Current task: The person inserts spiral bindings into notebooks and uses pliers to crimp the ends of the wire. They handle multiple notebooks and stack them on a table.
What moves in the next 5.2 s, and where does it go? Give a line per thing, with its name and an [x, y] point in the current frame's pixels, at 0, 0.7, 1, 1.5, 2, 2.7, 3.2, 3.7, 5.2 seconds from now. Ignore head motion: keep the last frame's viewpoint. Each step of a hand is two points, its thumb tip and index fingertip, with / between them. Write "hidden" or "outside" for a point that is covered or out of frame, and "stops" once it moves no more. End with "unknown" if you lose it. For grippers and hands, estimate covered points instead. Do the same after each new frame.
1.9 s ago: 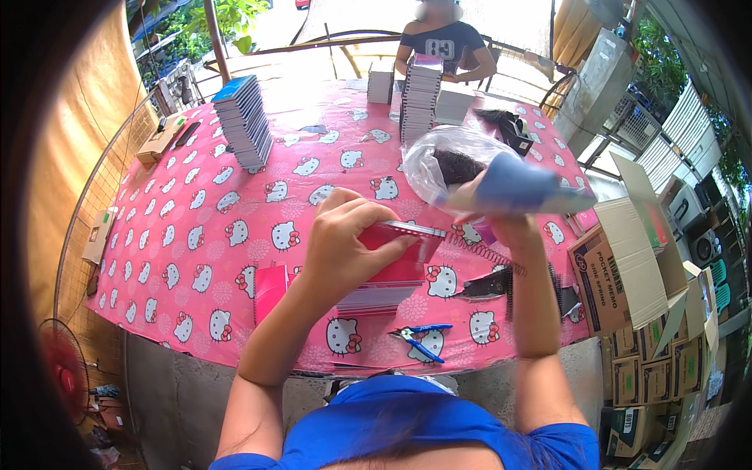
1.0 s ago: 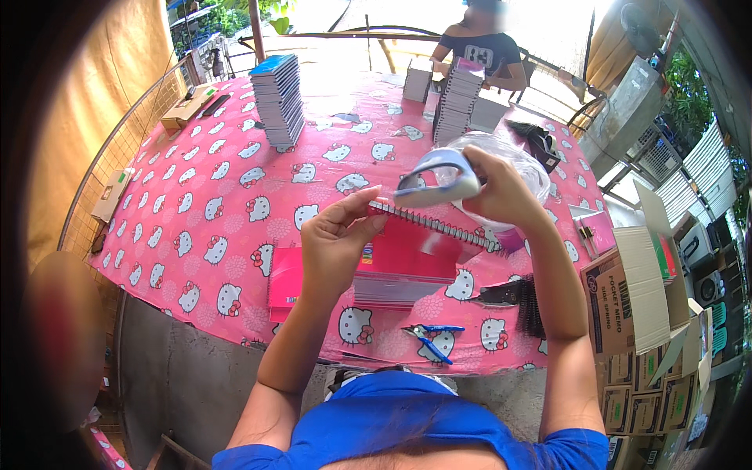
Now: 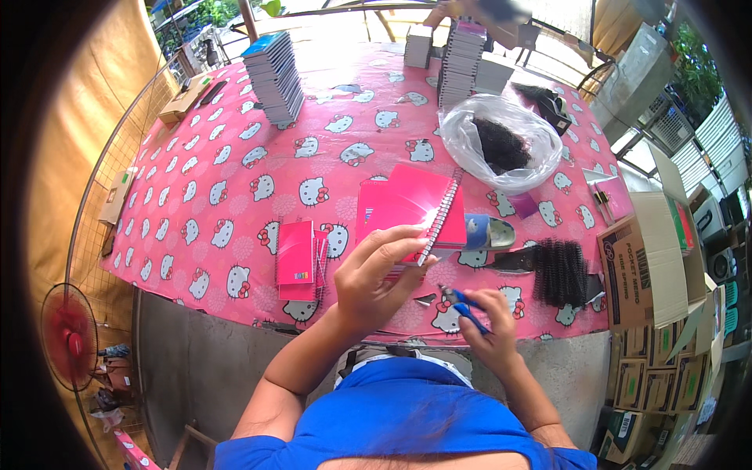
blue-handled pliers: [463, 305] [446, 309] [450, 300] [442, 298] [447, 293] [455, 295] stops
pink notebook: [417, 209] [422, 216] [287, 241] [292, 264] hidden hidden [297, 264] stops
pink notebook: [378, 206] [378, 206] [378, 206] [378, 206] [378, 206] [378, 206] [425, 212] [464, 192] [448, 219]
black spiral coil: [441, 219] [442, 222] [290, 236] hidden hidden hidden hidden hidden [316, 259]
black spiral coil: hidden hidden hidden hidden hidden hidden hidden [552, 213] [468, 201]
left hand: [430, 260]/[423, 246] [420, 276]/[430, 270] [258, 272]/[239, 259] [309, 234]/[300, 229] [329, 231]/[324, 223] [408, 177]/[414, 156] [413, 194]/[415, 186] [420, 198]/[428, 176] [440, 209]/[447, 187]
right hand: [458, 321]/[469, 290] [473, 302]/[442, 303] [445, 306]/[453, 287] [442, 309]/[453, 286] [438, 304]/[458, 285] [550, 256]/[570, 259] [554, 260]/[561, 261] [556, 227]/[559, 214] [461, 206]/[474, 189]

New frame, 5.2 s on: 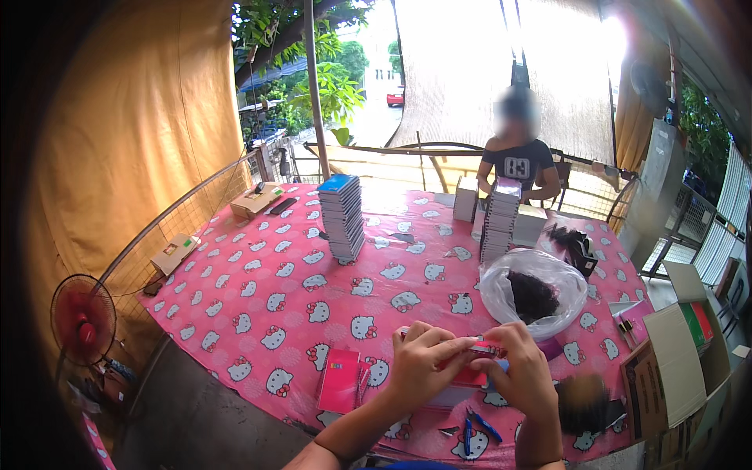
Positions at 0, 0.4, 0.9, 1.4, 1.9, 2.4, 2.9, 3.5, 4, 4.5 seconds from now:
blue slide sandal: hidden hidden hidden hidden [503, 373] [520, 318] [560, 303] [476, 303] [512, 324] [505, 378]
pink notebook: [464, 363] [464, 362] [465, 361] [460, 364] [468, 351] [462, 354] [467, 349] [463, 349] [459, 359] [461, 336]
black spiral coil: [488, 350] [482, 348] [481, 350] [476, 352] [529, 353] [518, 354] [498, 341] [494, 332] [476, 344] [485, 336]
left hand: [466, 356]/[473, 340] [466, 356]/[473, 339] [469, 359]/[473, 338] [466, 359]/[469, 341] [476, 351]/[478, 327] [480, 353]/[468, 335] [486, 351]/[469, 316] [449, 339]/[440, 315] [446, 347]/[444, 329] [467, 381]/[473, 371]
right hand: [482, 354]/[493, 341] [478, 358]/[490, 345] [482, 351]/[490, 345] [493, 345]/[502, 345] [510, 394]/[521, 377] [520, 350]/[524, 323] [521, 324]/[520, 313] [503, 315]/[501, 298] [515, 340]/[526, 329] [457, 441]/[479, 415]

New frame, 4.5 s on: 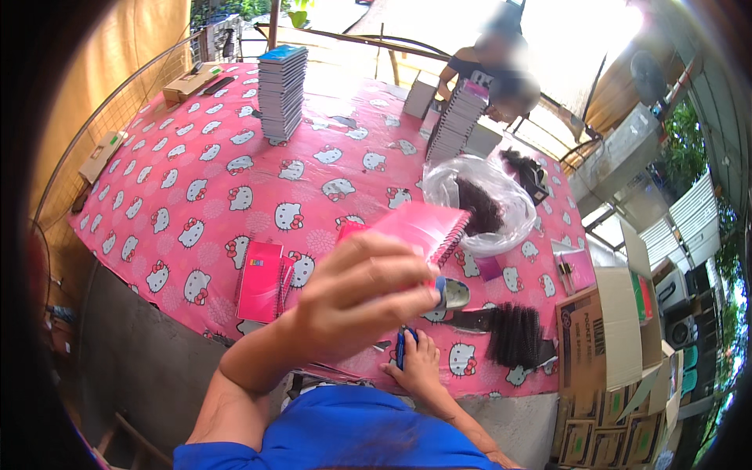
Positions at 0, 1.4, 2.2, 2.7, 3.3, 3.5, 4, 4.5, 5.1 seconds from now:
blue-handled pliers: [405, 344] [421, 343] [402, 351] stops
pink notebook: [417, 235] [399, 264] [278, 237] [260, 281] stops
pink notebook: hidden [382, 260] [382, 260] [382, 260] [390, 266] [387, 263] [423, 271] [410, 273] [415, 270]
black spiral coil: [451, 240] [418, 279] [250, 212] [240, 276] stops
black spiral coil: hidden hidden hidden hidden hidden hidden [531, 316] [469, 275] [468, 275]
left hand: [417, 297]/[428, 286] [395, 307]/[395, 289] [234, 262]/[231, 273] [244, 265]/[228, 258] [403, 251]/[401, 229] [406, 252]/[401, 232] [419, 261]/[422, 244] [425, 274]/[415, 255] [436, 272]/[426, 248]
right hand: [386, 357]/[410, 329] [416, 359]/[430, 327] [399, 363]/[405, 340] [474, 324]/[488, 315] [508, 315]/[516, 320] [521, 313]/[525, 318] [527, 309]/[534, 308] [468, 282]/[475, 262] [466, 274]/[466, 263]

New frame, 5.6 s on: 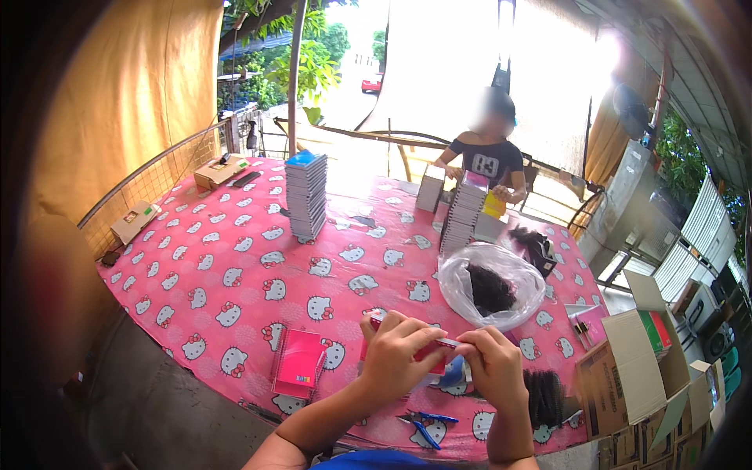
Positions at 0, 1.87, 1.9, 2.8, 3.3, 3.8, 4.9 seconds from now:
blue slide sandal: [454, 374] [489, 306] [514, 302] [485, 295] [426, 302] [466, 372] [466, 372]
blue-handled pliers: [428, 425] [428, 425] [428, 425] [428, 425] [428, 425] [428, 425] [428, 406]
pink notebook: [425, 349] [431, 343] [433, 342] [409, 349] [399, 347] [406, 313] [416, 341]
black spiral coil: [458, 344] [476, 348] [480, 349] [436, 344] [421, 350] [419, 317] [431, 354]
left hand: [442, 351]/[441, 335] [444, 346]/[440, 322] [444, 347]/[440, 320] [378, 325]/[378, 308] [378, 323]/[378, 304] [401, 347]/[397, 339] [400, 372]/[405, 370]
right hand: [457, 348]/[465, 337] [486, 328]/[489, 310] [495, 326]/[493, 309] [462, 319]/[454, 296] [457, 315]/[458, 296] [427, 419]/[443, 394] [433, 397]/[411, 396]

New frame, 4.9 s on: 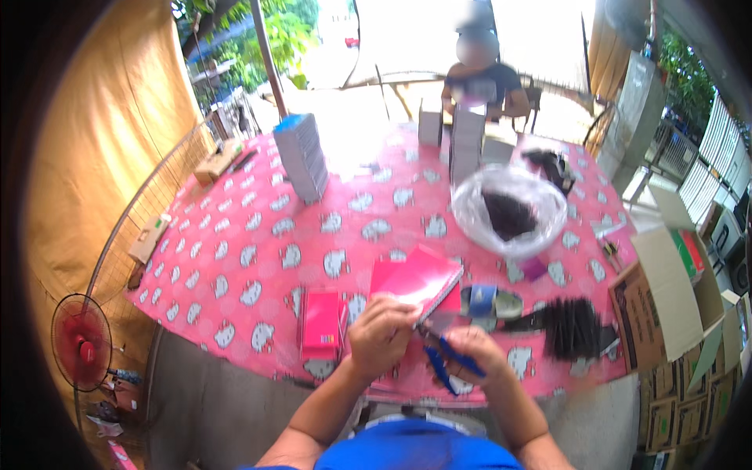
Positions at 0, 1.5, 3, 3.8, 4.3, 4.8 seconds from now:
blue-handled pliers: [444, 354] [480, 370] stops
pink notebook: [421, 282] [316, 327] hidden hidden hidden hidden
small stack of pink spiral notebooks: [322, 327] [315, 332] [335, 389] [328, 393] [322, 392] [321, 378]
black spiral coil: [441, 294] [336, 326] hidden hidden hidden hidden
left hand: [411, 318]/[414, 317] [315, 316]/[324, 315] [316, 400]/[363, 368] [334, 384]/[367, 364] [338, 376]/[355, 373] [339, 375]/[352, 370]
right hand: [451, 342]/[429, 343] [314, 333]/[355, 326] [319, 389]/[365, 402] [307, 394]/[375, 411] [292, 399]/[365, 412] [292, 376]/[362, 381]

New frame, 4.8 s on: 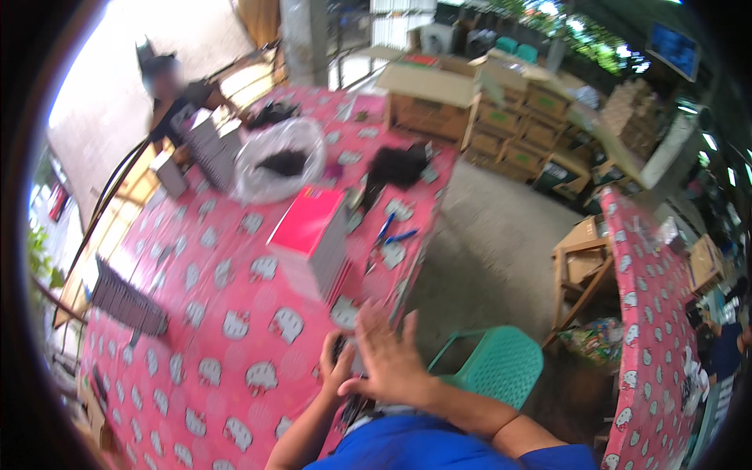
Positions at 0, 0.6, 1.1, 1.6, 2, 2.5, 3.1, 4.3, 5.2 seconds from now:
pink notebook: hidden hidden hidden [329, 349] [296, 381] stops
small stack of pink spiral notebooks: [350, 358] [361, 358] [365, 359] [331, 352] [297, 384] [301, 379] stops
bunch of unbound pink notebooks: [307, 220] [307, 220] [307, 220] [307, 220] [307, 220] [307, 220] [309, 218] [323, 169] [314, 177]
left hand: [350, 346]/[348, 334] [342, 346]/[343, 328] [345, 352]/[346, 333] [314, 344]/[299, 338] [280, 370]/[280, 367] [272, 357]/[243, 356] [304, 266]/[277, 284] [293, 263]/[260, 286] [313, 202]/[298, 203]
right hand: [341, 389]/[364, 314] [356, 374]/[380, 324] [361, 375]/[382, 333] [327, 367]/[327, 334] [300, 381]/[301, 340] [362, 208]/[361, 194] [302, 182]/[307, 216] [337, 145]/[323, 159] [385, 282]/[354, 281]

